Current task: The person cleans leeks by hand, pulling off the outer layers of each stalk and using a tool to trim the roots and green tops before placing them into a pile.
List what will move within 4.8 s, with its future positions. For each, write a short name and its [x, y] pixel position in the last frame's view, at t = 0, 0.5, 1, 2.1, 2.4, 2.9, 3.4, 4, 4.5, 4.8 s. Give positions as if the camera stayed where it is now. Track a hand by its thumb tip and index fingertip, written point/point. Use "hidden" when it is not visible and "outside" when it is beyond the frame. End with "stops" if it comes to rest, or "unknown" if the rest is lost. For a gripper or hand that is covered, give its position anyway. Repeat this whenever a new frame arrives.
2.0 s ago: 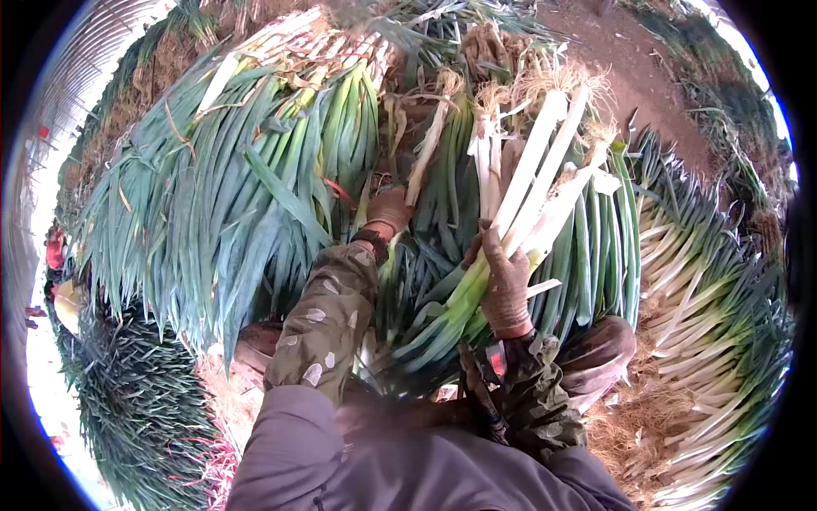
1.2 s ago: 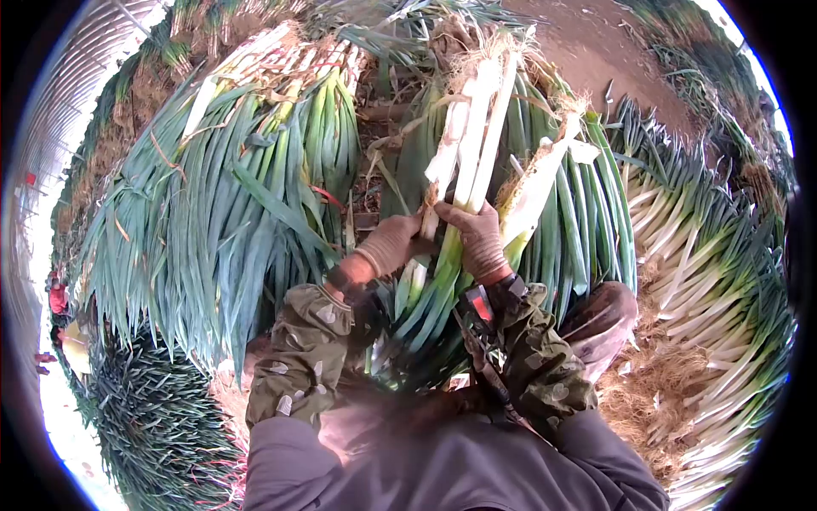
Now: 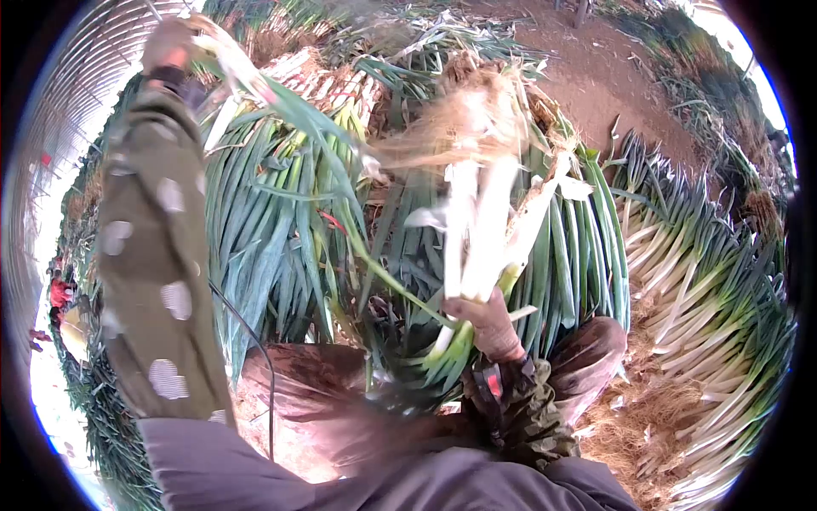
bunch of three leeks: [472, 278] [481, 260] [474, 256] [466, 263] [468, 249] [430, 245] [407, 323] outside [622, 229] [588, 343]
peeled leek skin with long leaves: [262, 87] [405, 176] hidden hidden hidden hidden hidden hidden hidden hidden
left hand: [233, 47]/[233, 44] [382, 184]/[374, 176] [458, 181]/[440, 179] [279, 18]/[286, 24] [392, 188]/[362, 135] [453, 206]/[456, 171] [437, 250]/[450, 203] [360, 319]/[353, 299] [432, 304]/[510, 265] [444, 255]/[487, 225]
right hand: [449, 299]/[448, 287] [456, 280]/[460, 259] [450, 279]/[452, 264] [441, 285]/[446, 265] [447, 264]/[448, 250] [420, 274]/[424, 251] [415, 169]/[376, 161] unknown

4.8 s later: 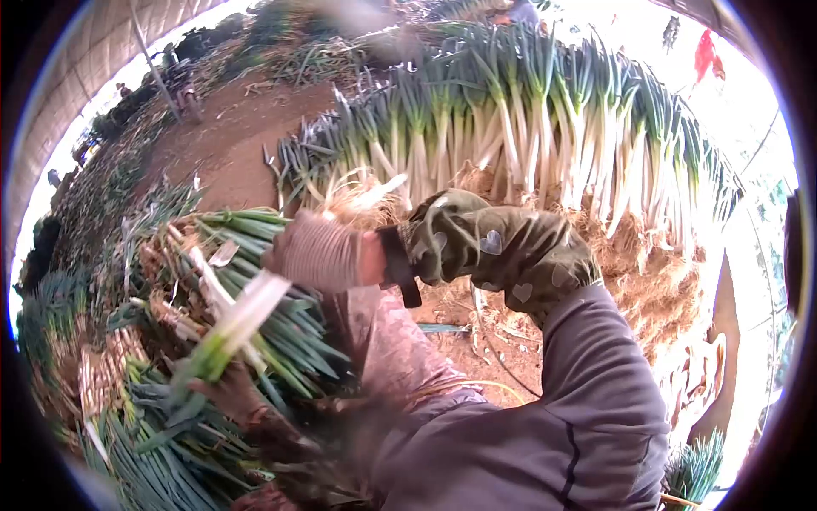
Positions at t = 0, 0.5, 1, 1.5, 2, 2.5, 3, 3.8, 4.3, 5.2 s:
bunch of three leeks: [243, 319] [597, 135] hidden hidden hidden hidden hidden hidden hidden hidden
thick leek with roots: [234, 322] [234, 322] [234, 322] [234, 322] [206, 343] [202, 368] [265, 327] [234, 351] [241, 345] [250, 349]
slender leek with roots: hidden hidden hidden hidden hidden [215, 361] [215, 361] [214, 381] [219, 375] [234, 365]
thick white leek sheath with leaf: hidden hidden hidden hidden hidden [158, 415] [125, 433] [134, 409] stops
left hand: [187, 377]/[191, 339] [224, 311]/[198, 286] [241, 393]/[242, 396] [240, 386]/[229, 390] [196, 366]/[174, 352] [127, 359]/[123, 354] [147, 388]/[140, 374] [160, 342]/[163, 341] [176, 355]/[175, 358] [101, 362]/[97, 354]
right hand: [293, 257]/[287, 248] [588, 171]/[605, 168] [566, 169]/[576, 157] [253, 340]/[256, 328] [210, 347]/[212, 331] [198, 384]/[202, 373] [236, 321]/[247, 325] [220, 365]/[219, 362] [227, 360]/[232, 362] [236, 368]/[234, 364]

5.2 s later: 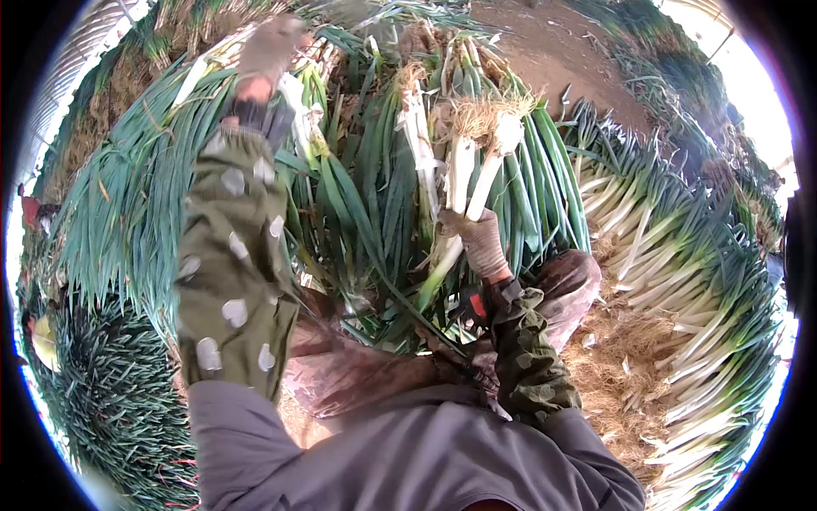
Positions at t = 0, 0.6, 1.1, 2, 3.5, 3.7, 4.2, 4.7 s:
thick leek with roots: [470, 220] [454, 222] [446, 212] [454, 205] [456, 214] [502, 210] [491, 186] [444, 201]
slender leek with roots: [453, 217] [439, 219] [393, 174] [439, 183] [445, 193] [507, 187] [493, 159] [429, 193]
thin green leek leaf: hidden hidden hidden hidden [359, 142] [251, 125] hidden hidden
left hand: [326, 43]/[327, 34] [428, 189]/[435, 184] [332, 52]/[337, 54] [376, 91]/[363, 59] [273, 54]/[277, 42] [201, 70]/[207, 58] [452, 214]/[442, 168] [463, 183]/[459, 172]
right hand: [443, 216]/[442, 210] [430, 227]/[426, 201] [428, 209]/[424, 194] [435, 196]/[449, 188] [429, 208]/[430, 187] [487, 182]/[484, 174] [478, 145]/[475, 147] [516, 113]/[535, 75]

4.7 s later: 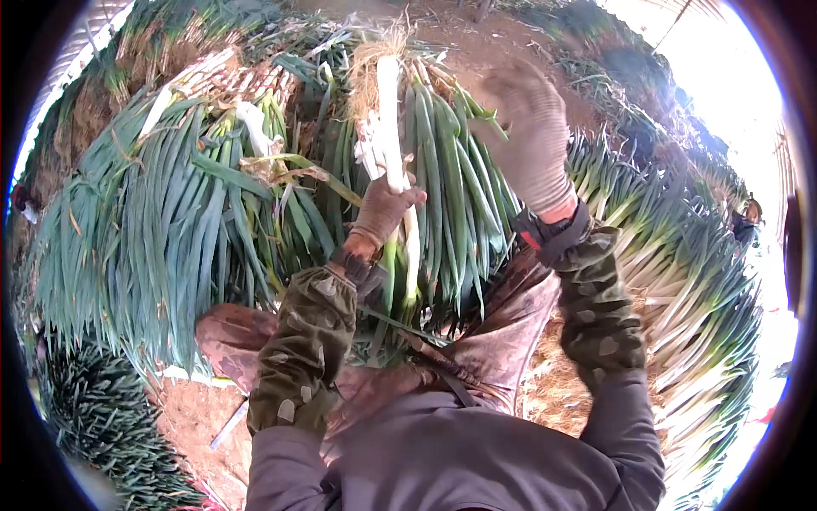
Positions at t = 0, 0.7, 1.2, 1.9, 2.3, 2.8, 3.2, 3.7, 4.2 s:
thick leek with roots: [407, 211] [509, 189] [747, 337] hidden hidden hidden hidden hidden hidden
slender leek with roots: [393, 204] [493, 169] [743, 329] hidden hidden hidden hidden hidden hidden
pair of leeks with ragged skins: [386, 179] [386, 179] [386, 179] [386, 179] [386, 179] [365, 165] [368, 185] [377, 204] [408, 215]
left hand: [423, 193]/[418, 183] [424, 261]/[431, 239] [302, 225]/[295, 213] [362, 220]/[355, 215] [339, 229]/[333, 221] [358, 182]/[340, 163] [358, 168]/[339, 170] [353, 178]/[349, 177] [263, 125]/[256, 127]
right hand: [467, 121]/[482, 86] [573, 81]/[579, 77] [720, 358]/[717, 370] [686, 334]/[696, 334] [409, 202]/[410, 192] [371, 177]/[382, 174] [360, 206]/[381, 189] [363, 217]/[364, 214] [405, 220]/[406, 222]

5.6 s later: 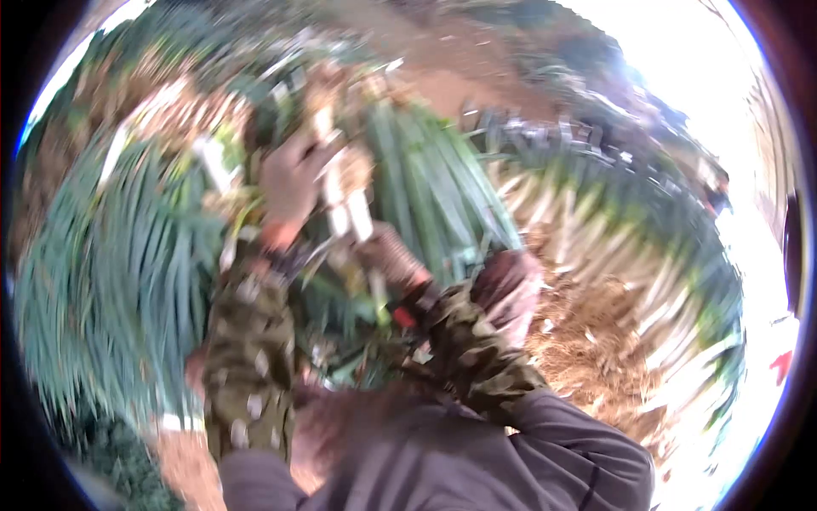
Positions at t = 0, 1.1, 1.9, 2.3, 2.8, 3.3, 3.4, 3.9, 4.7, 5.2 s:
pair of leeks with ragged skins: [357, 236] [381, 250] [374, 246] [373, 259] [388, 254] [402, 244] [397, 241] [421, 234] [398, 232] [396, 232]
yellow-green leek leaf with skin: hidden hidden hidden hidden hidden [318, 234] [308, 218] [265, 231] hidden hidden
left hand: [332, 146]/[323, 144] [366, 230]/[357, 226] [367, 254]/[357, 241] [346, 247]/[342, 234] [345, 234]/[350, 231] [308, 146]/[302, 140] [285, 117]/[281, 115] [294, 154]/[286, 147] [379, 209]/[380, 216] [375, 236]/[374, 232]
right hand: [349, 245]/[343, 241] [371, 240]/[362, 243] [373, 248]/[368, 237] [369, 254]/[355, 250] [378, 248]/[368, 260] [384, 240]/[376, 245] [383, 239]/[375, 246] [411, 216]/[402, 221] [391, 222]/[380, 222] [394, 218]/[381, 224]

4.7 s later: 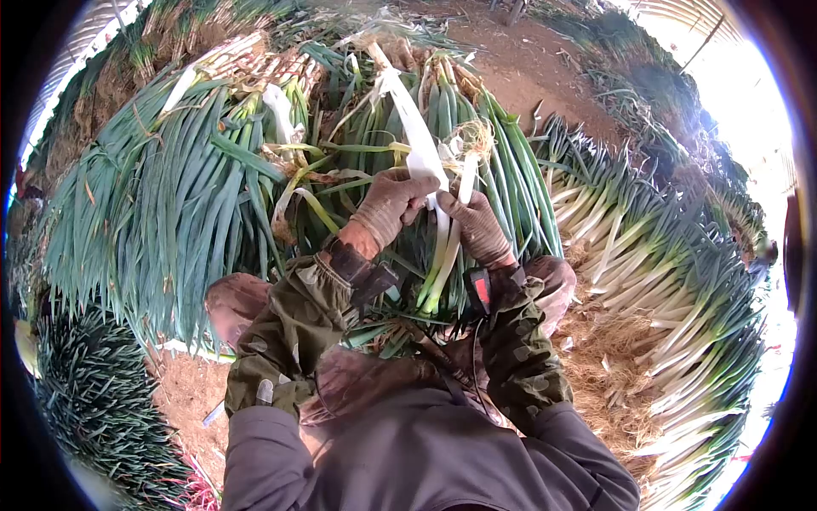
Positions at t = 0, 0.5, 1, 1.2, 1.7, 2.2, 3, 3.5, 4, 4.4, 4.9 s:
pair of leeks with ragged skins: [448, 207] [446, 206] [440, 200] [453, 194] [474, 184] [497, 197] [498, 158] [519, 132] [693, 395] [700, 434] [714, 345]
thin white strip of leek skin: [424, 164] [413, 170] [413, 181] [421, 171] [332, 123] [359, 143] [359, 143] [359, 143] hidden hidden hidden
left hand: [434, 182]/[433, 189] [425, 207]/[424, 203] [429, 229]/[422, 218] [417, 218]/[409, 209] [414, 151]/[375, 114] [261, 19]/[269, 29] [493, 200]/[496, 193] [510, 182]/[509, 173] unknown
right hand: [443, 197]/[431, 196] [447, 193]/[433, 198] [429, 179]/[425, 177] [444, 175]/[437, 172] [462, 169]/[456, 173] [482, 190]/[475, 188] [497, 49]/[484, 63] [583, 82]/[523, 15] unknown

